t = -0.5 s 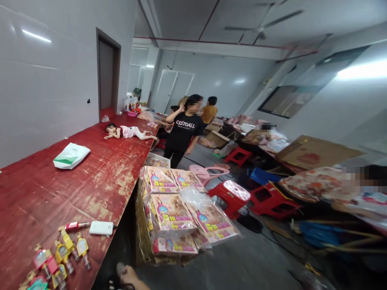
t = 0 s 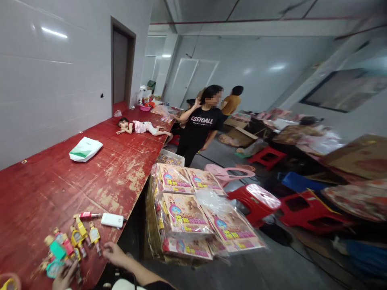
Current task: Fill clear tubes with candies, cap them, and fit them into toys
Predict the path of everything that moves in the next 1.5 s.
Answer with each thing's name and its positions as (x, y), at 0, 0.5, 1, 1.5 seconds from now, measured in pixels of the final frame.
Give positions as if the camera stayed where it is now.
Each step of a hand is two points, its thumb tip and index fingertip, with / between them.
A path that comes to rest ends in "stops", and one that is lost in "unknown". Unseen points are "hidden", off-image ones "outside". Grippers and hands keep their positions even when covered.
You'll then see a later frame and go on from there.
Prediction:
green toy with candy tube: hidden (84, 248) outside (65, 282)
red toy with candy tube: (86, 216) (86, 216) (94, 223) (100, 224)
right hand: (99, 249)/(102, 248) (82, 259)/(85, 257) (98, 229)/(100, 224) (97, 236)/(103, 230)

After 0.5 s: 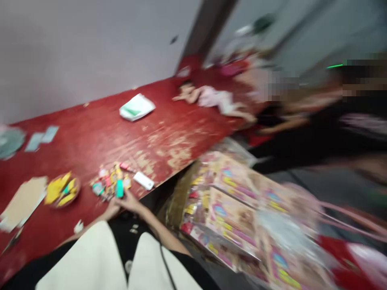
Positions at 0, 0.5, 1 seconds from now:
green toy with candy tube: (120, 188) (85, 208) (102, 200)
red toy with candy tube: (125, 167) (127, 173) (131, 176)
left hand: (129, 195)/(127, 197) (94, 210)/(95, 212) (108, 202)/(106, 203)
right hand: (117, 195)/(119, 195) (130, 180)/(132, 177) (127, 184)/(132, 182)

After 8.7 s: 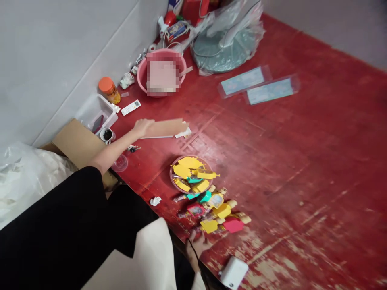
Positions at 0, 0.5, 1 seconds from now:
stack of cardboard sheets: (163, 128) (226, 187) hidden
left hand: (150, 128)/(152, 124) (190, 174)/(190, 163) (169, 124)/(168, 113)

